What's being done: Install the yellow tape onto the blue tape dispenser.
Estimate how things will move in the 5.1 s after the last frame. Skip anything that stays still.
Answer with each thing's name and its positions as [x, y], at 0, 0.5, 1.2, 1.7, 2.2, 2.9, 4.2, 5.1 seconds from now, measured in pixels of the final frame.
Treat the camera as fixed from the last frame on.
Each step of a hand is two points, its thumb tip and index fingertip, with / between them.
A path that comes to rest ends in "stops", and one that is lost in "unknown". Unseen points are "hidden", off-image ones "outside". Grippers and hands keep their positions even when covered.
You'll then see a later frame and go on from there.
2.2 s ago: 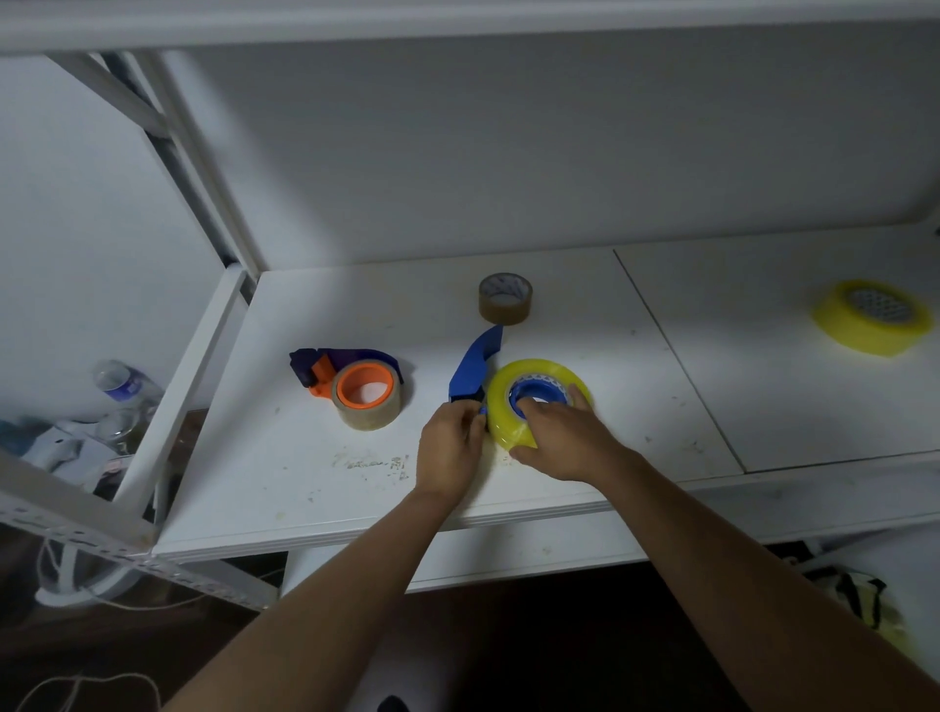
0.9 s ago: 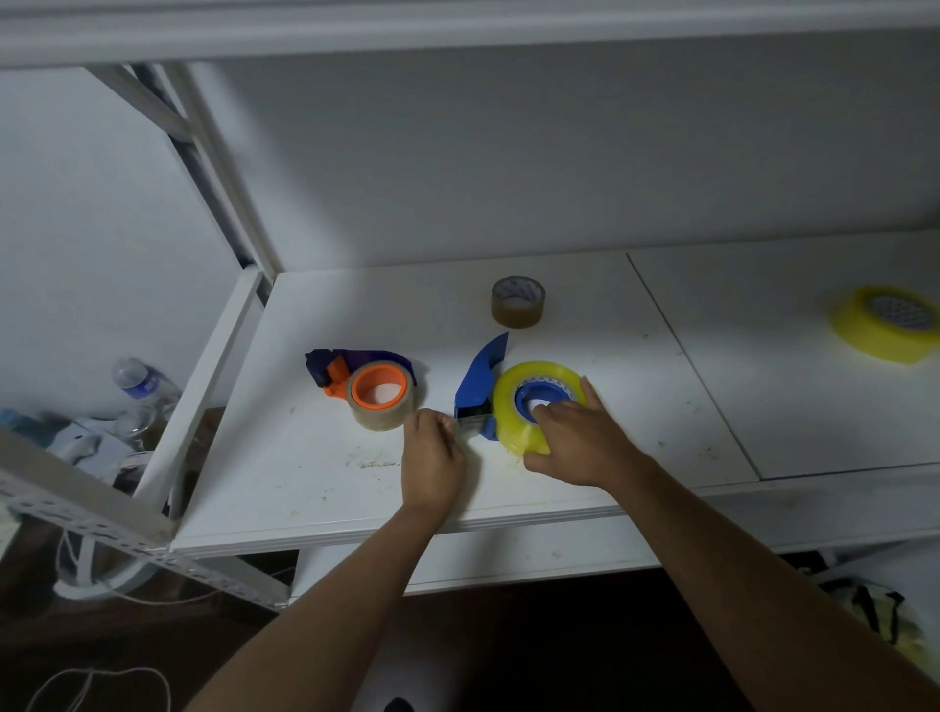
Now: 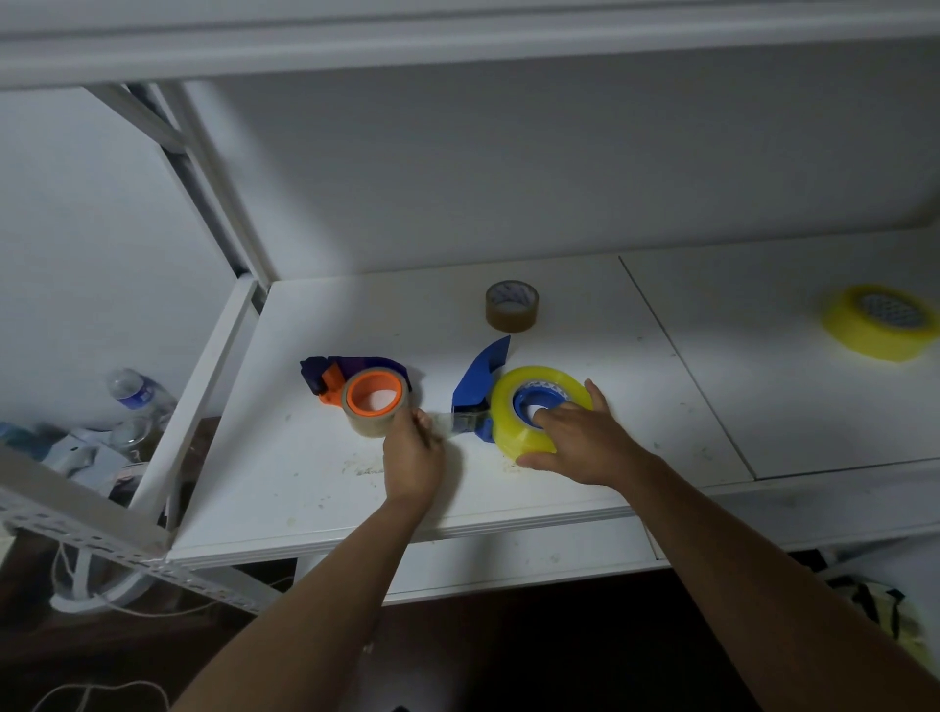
blue tape dispenser: [476, 388] [479, 393] [481, 402] [485, 405] [490, 414] [489, 406] [502, 438] [501, 438]
yellow tape roll: [539, 407] [542, 408] [546, 410] [549, 409] [555, 416] [551, 417] [561, 428] [564, 428]
left hand: [417, 431]/[425, 434] [422, 456]/[431, 449] [403, 457]/[408, 453] [415, 443]/[414, 448] [421, 434]/[430, 439] [398, 441]/[407, 443] [469, 421]/[480, 432] [505, 402]/[506, 403]
right hand: [519, 452]/[540, 433] [519, 454]/[540, 432] [513, 455]/[543, 432] [525, 446]/[538, 423] [546, 462]/[547, 433] [529, 469]/[553, 440] [560, 480]/[564, 449] [577, 430]/[590, 445]

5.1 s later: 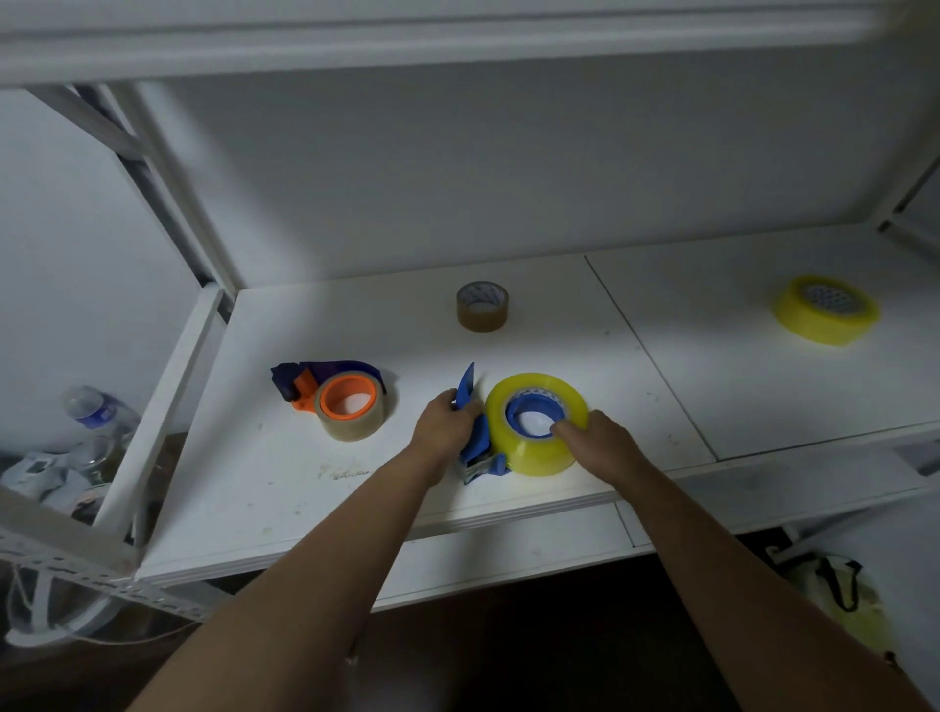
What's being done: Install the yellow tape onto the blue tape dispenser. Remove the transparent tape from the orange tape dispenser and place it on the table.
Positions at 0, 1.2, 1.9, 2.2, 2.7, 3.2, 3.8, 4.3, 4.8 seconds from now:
blue tape dispenser: [476, 433] [467, 452] [470, 443] [452, 436] [467, 406] [478, 419] stops
yellow tape roll: [536, 421] [484, 389] [467, 376] [468, 371] [499, 374] [498, 380] [505, 384] stops
orange and purple tape dispenser: [310, 385] [310, 385] [310, 385] [310, 385] [310, 385] [310, 385] [325, 381] [319, 411] [333, 405]
brownish transparent tape roll: [350, 405] [350, 405] [350, 405] [350, 405] [350, 405] [350, 405] [350, 405] [364, 406] [372, 382]
left hand: [478, 398]/[480, 400] [463, 400]/[463, 400] [457, 402]/[463, 398] [449, 377]/[435, 385] [457, 380]/[453, 381] [468, 395]/[448, 402] [316, 379]/[309, 355] [308, 378]/[310, 406] [311, 363]/[345, 388]
right hand: [549, 422]/[563, 437] [493, 375]/[508, 335] [498, 365]/[465, 389] [481, 370]/[504, 351] [509, 375]/[517, 378] [516, 379]/[529, 401] [389, 392]/[396, 376] [372, 401]/[390, 377] [364, 371]/[392, 345]

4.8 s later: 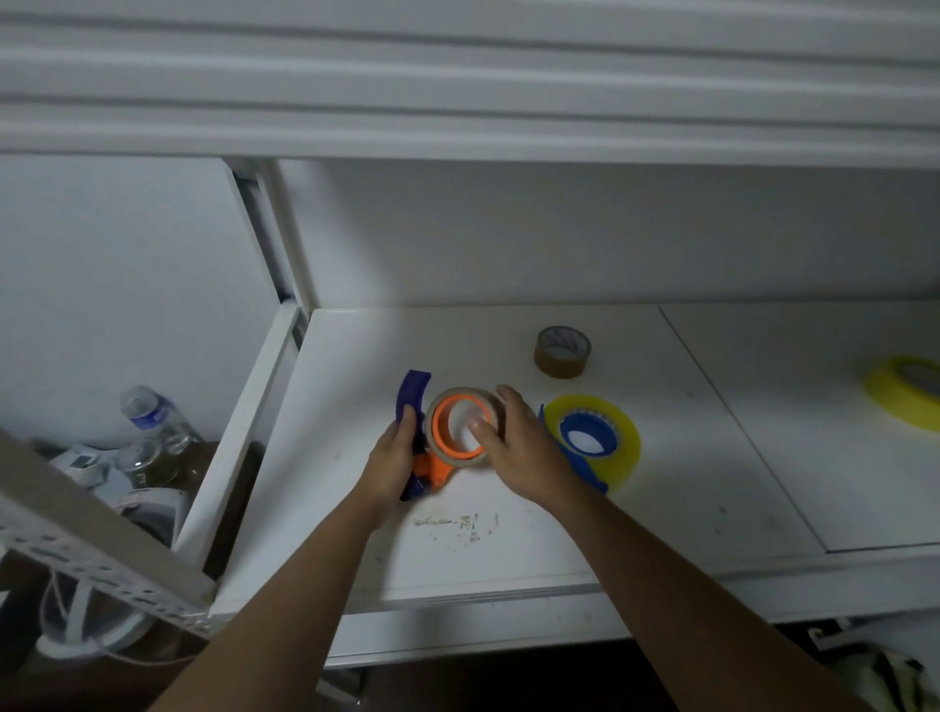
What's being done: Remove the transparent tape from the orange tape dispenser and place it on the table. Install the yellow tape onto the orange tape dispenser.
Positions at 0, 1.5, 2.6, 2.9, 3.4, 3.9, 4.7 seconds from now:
orange and purple tape dispenser: [426, 448] [375, 432] [494, 410] [613, 423] [935, 522] outside outside
brownish transparent tape roll: [463, 426] [464, 416] [453, 358] stops
left hand: [411, 402]/[436, 430] [323, 402]/[367, 446] [465, 359]/[475, 394] [598, 371]/[588, 406] [924, 472]/[906, 495] outside outside
right hand: [469, 418]/[491, 390] [460, 432]/[470, 389] [532, 374]/[535, 361] [662, 395]/[661, 376] outside outside outside

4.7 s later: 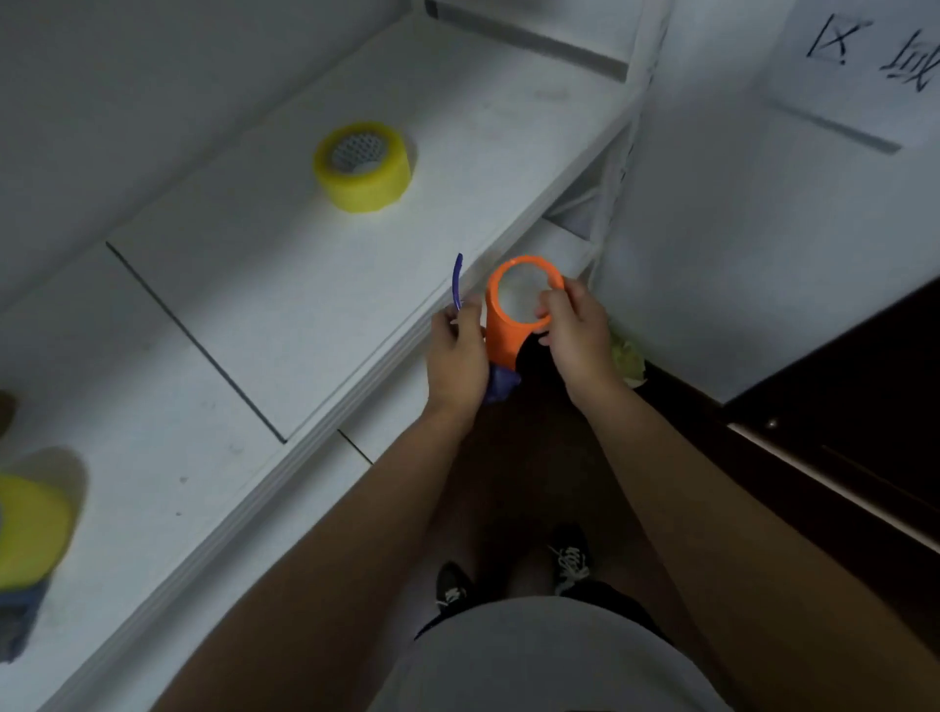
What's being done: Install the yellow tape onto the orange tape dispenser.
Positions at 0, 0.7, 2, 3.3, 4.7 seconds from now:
orange and purple tape dispenser: [507, 329] [573, 254] [434, 160] [336, 228] [345, 211]
yellow tape roll: [363, 166] [363, 166] [363, 166] [368, 177] [380, 158]
left hand: [476, 294]/[484, 319] [549, 229]/[553, 248] [381, 156]/[403, 175] [294, 236]/[322, 255] [303, 222]/[334, 227]
right hand: [545, 294]/[535, 292] [610, 224]/[602, 223] [444, 108]/[443, 120] [395, 198]/[365, 177] [391, 135]/[377, 131]

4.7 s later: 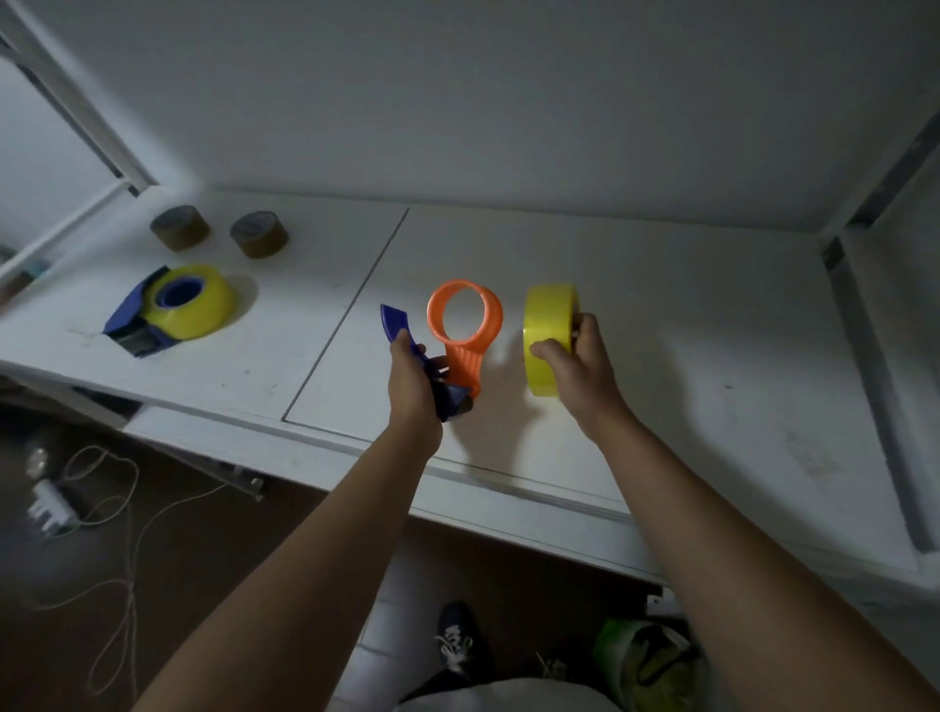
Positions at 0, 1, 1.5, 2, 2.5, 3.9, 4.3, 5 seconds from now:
orange and purple tape dispenser: [457, 352] [279, 323] [272, 298] [190, 280] [152, 273] [20, 283] [22, 293] outside
yellow tape roll: [551, 339] [325, 314] [326, 295] [243, 291] [197, 282] [44, 269] [22, 266] [36, 266]
left hand: [415, 333]/[435, 354] [226, 310]/[263, 326] [231, 281]/[255, 303] [164, 261]/[171, 284] [107, 251]/[150, 274] outside/[12, 274] outside/[26, 292] outside/[17, 291]
right hand: [535, 346]/[549, 327] [294, 317]/[317, 300] [302, 297]/[325, 284] [214, 286]/[237, 277] [167, 277]/[190, 270] [16, 294]/[38, 259] outside/[15, 256] [29, 313]/[18, 275]

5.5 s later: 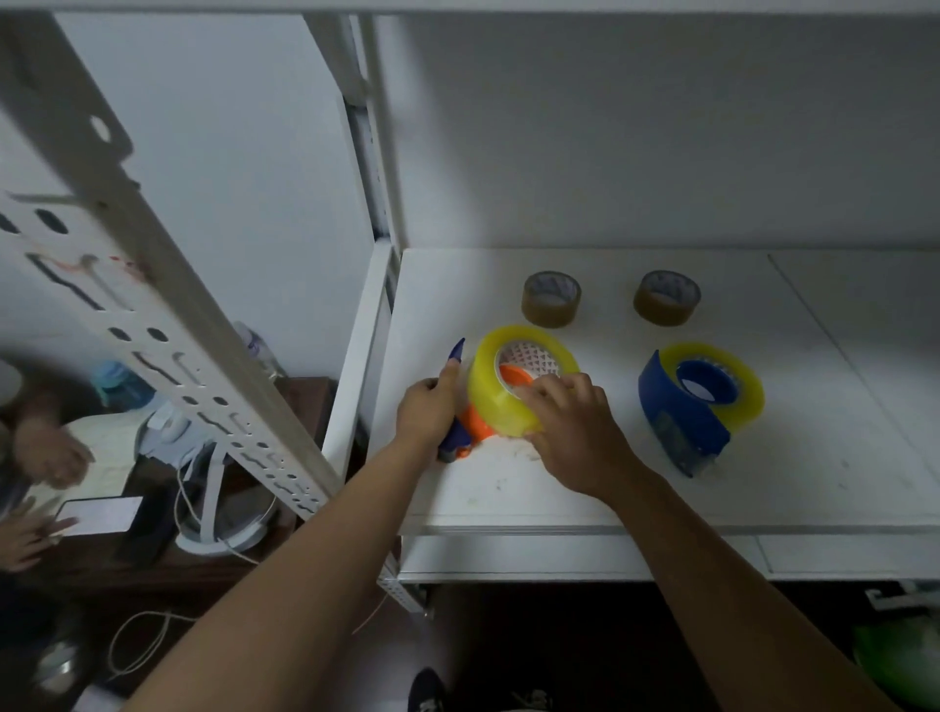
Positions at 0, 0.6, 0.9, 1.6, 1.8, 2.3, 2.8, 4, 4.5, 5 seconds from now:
orange and purple tape dispenser: [470, 420] [475, 421] [475, 420] [480, 425] [479, 425] [478, 428] [478, 424] [486, 428] [489, 434] [487, 415]
yellow tape roll: [523, 379] [520, 387] [519, 388] [520, 390] [520, 392] [520, 393] [517, 390] [535, 394] [540, 392] [541, 373]
left hand: [450, 361]/[461, 399] [464, 369]/[467, 403] [465, 367]/[468, 402] [467, 389]/[467, 362] [466, 390]/[466, 363] [465, 390]/[462, 364] [464, 391]/[455, 373] [474, 395]/[482, 371] [487, 391]/[490, 370] [484, 384]/[494, 404]
right hand: [528, 444]/[521, 392] [531, 451]/[521, 401] [531, 449]/[518, 403] [507, 439]/[525, 447] [509, 456]/[528, 470] [499, 452]/[511, 469] [519, 437]/[516, 401] [559, 378]/[572, 348] [567, 371]/[567, 375] [568, 360]/[569, 344]

